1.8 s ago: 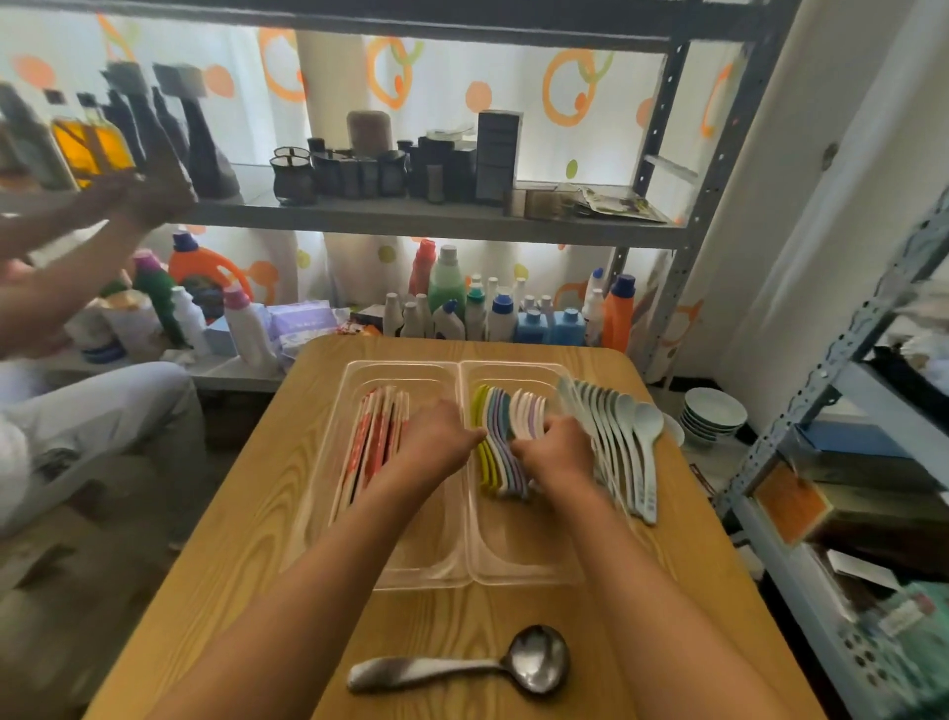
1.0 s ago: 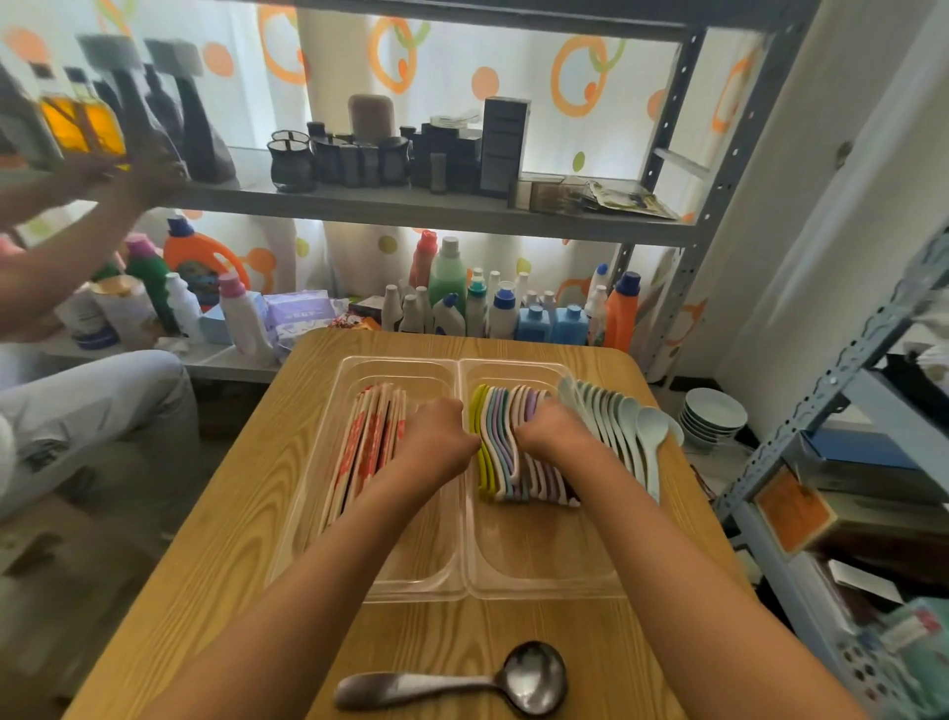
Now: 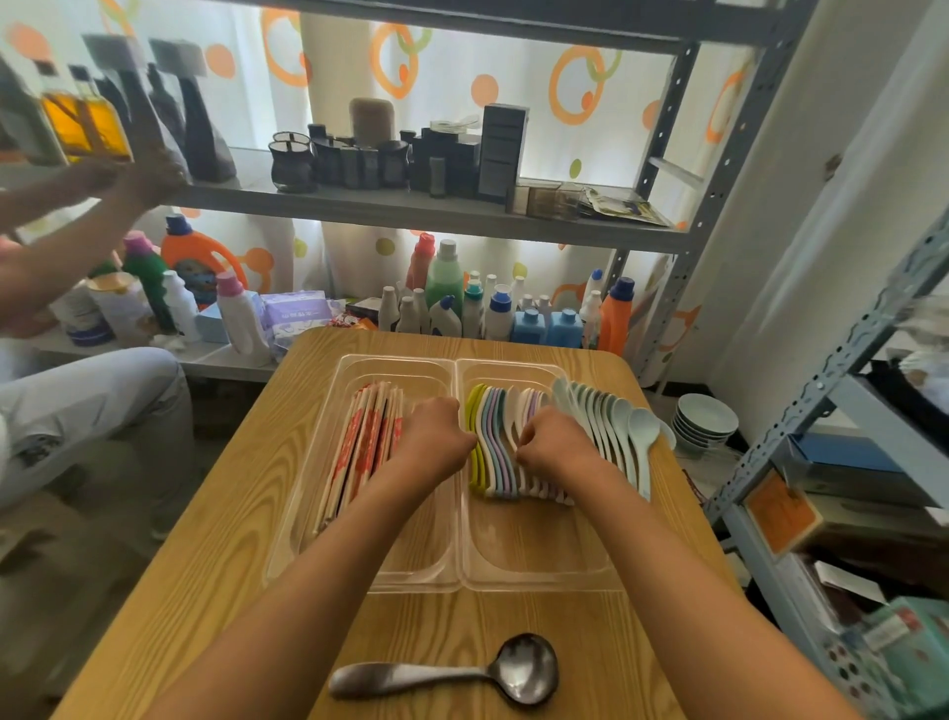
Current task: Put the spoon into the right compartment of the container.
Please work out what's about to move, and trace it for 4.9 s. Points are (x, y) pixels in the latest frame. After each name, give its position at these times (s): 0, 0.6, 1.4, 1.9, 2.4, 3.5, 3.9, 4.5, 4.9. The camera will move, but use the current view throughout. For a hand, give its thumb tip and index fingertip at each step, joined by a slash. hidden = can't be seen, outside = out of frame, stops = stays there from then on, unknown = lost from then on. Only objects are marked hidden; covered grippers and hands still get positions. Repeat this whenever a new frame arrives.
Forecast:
bunch of short white and pastel spoons: (528, 442) (529, 443) (527, 443) (532, 441) (530, 442) (544, 458) stops
left hand: (474, 430)/(464, 412) (476, 429)/(466, 411) (492, 423)/(489, 385) (517, 465)/(513, 441) (508, 468)/(504, 445) (497, 391)/(500, 380) (575, 407)/(586, 401) (561, 386)/(569, 380) (536, 382)/(545, 379)
right hand: (521, 448)/(521, 447) (525, 450)/(525, 441) (526, 422)/(523, 420) (544, 409)/(539, 415) (533, 392)/(520, 406) (568, 383)/(549, 394) (679, 438)/(664, 438) (600, 441)/(626, 463) (596, 459)/(615, 455)

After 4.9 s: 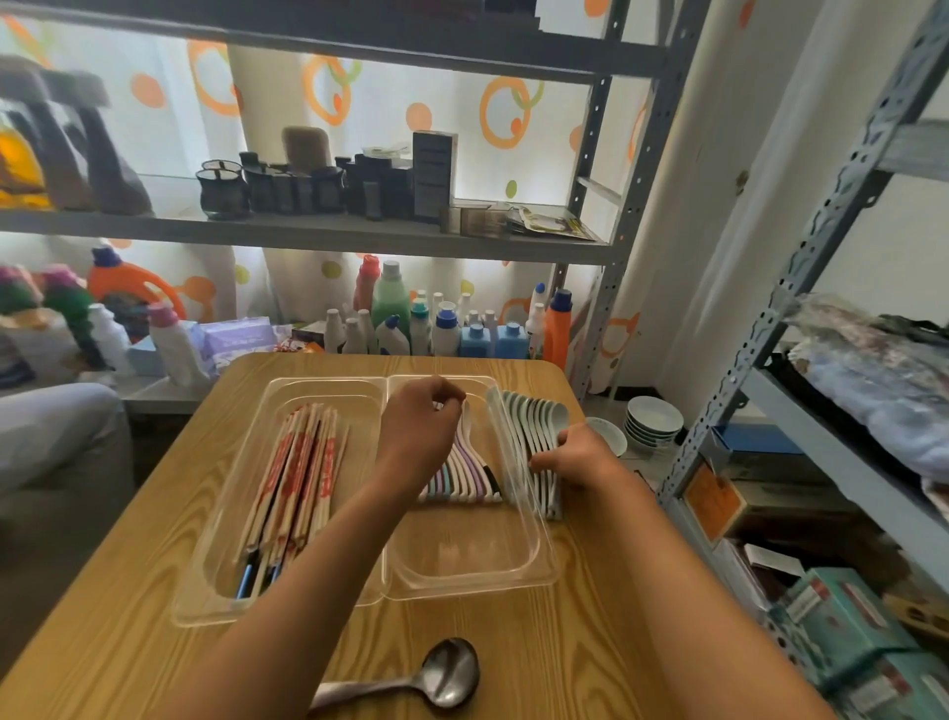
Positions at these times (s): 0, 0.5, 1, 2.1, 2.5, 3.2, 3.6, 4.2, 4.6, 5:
bunch of long pale blue spoons: (544, 450) (550, 452) (558, 456) (473, 450) (436, 481) (426, 495) stops
left hand: (455, 392)/(465, 389) (447, 394)/(459, 391) (443, 398)/(455, 394) (412, 394)/(421, 393) (410, 413)/(407, 412) (411, 432)/(420, 412) (406, 429)/(416, 414) (401, 411)/(410, 401) (441, 405)/(448, 388) (451, 401)/(461, 385)
right hand: (527, 463)/(546, 458) (530, 462)/(550, 441) (542, 462)/(552, 446) (456, 451)/(465, 420) (420, 483)/(435, 450) (408, 477)/(435, 459) (430, 490)/(437, 457) (444, 481)/(443, 473) (530, 428)/(531, 434) (506, 445)/(533, 434)

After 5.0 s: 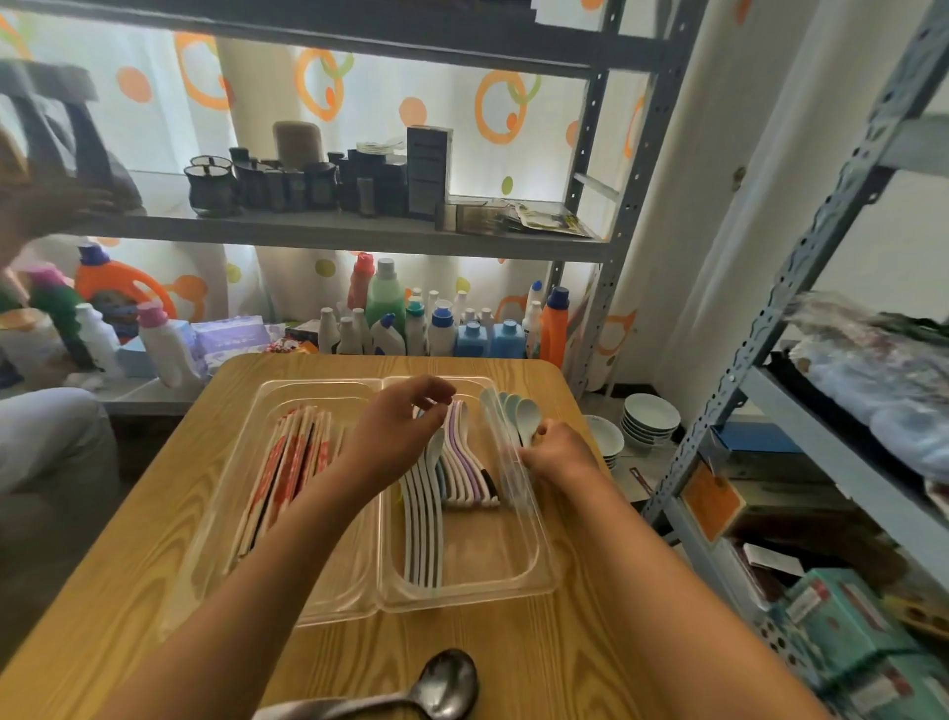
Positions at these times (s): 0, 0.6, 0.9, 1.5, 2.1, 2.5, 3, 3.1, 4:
bunch of long pale blue spoons: (522, 436) (526, 438) (527, 428) (554, 430) (468, 463) (451, 477) (462, 473) stops
left hand: (447, 405)/(458, 388) (425, 402)/(439, 389) (433, 405)/(446, 393) (429, 410)/(442, 401) (440, 425)/(452, 423) (442, 426)/(451, 423) (451, 423)/(447, 431) (447, 419)/(444, 421) (433, 425)/(443, 420)
right hand: (504, 448)/(531, 436) (509, 444)/(529, 425) (518, 443)/(530, 428) (549, 437)/(563, 413) (473, 471)/(482, 457) (468, 484)/(482, 475) (474, 478)/(484, 468) (477, 478)/(486, 470) (462, 478)/(471, 466)

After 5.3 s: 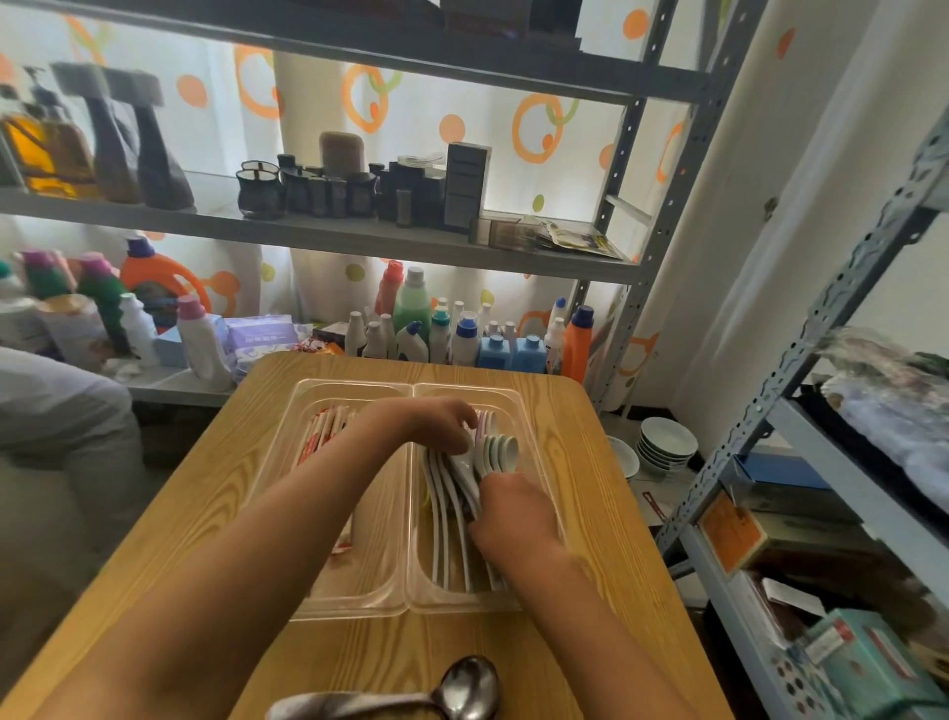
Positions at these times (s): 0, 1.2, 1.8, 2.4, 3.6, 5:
bunch of long pale blue spoons: (497, 472) (502, 477) (499, 476) (491, 483) (488, 509) (475, 548)
left hand: (458, 444)/(474, 426) (478, 448)/(486, 430) (473, 453)/(483, 433) (476, 435)/(482, 429) (490, 493)/(492, 420) (395, 487)/(406, 458)
right hand: (480, 502)/(480, 494) (497, 485)/(498, 490) (489, 493)/(508, 476) (468, 489)/(494, 473) (496, 519)/(493, 502) (443, 502)/(432, 496)

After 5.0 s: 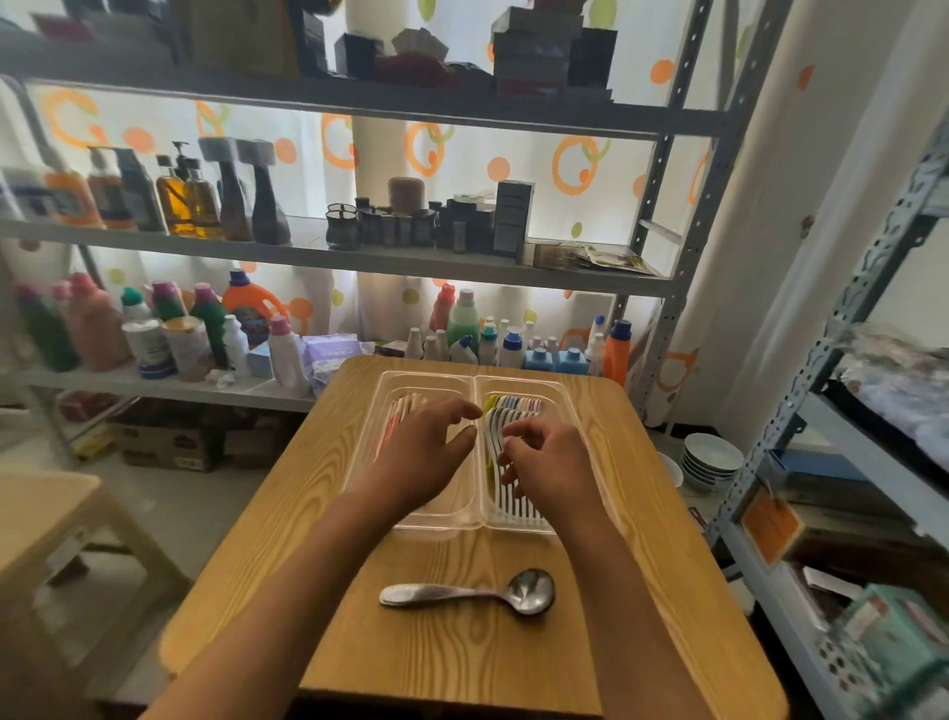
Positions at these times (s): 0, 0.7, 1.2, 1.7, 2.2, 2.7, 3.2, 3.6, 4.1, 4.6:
large metal spoon: (474, 594) (492, 596) (492, 583) (507, 451) (569, 406) (567, 440) (566, 464) (561, 469) (560, 474) (560, 479)
left hand: (475, 424)/(482, 406) (493, 586)/(500, 557) (480, 596)/(489, 585) (501, 469)/(506, 462) (569, 423)/(571, 418) (572, 456)/(565, 440) (559, 476)/(563, 463) (549, 443)/(557, 449) (543, 439)/(546, 436) (446, 447)/(460, 434)
right hand: (510, 437)/(502, 431) (547, 566)/(560, 598) (561, 574)/(552, 580) (552, 384)/(555, 378) (591, 340)/(587, 328) (575, 381)/(570, 375) (575, 415)/(566, 411) (572, 425)/(561, 419) (565, 426)/(561, 418) (538, 398)/(536, 391)

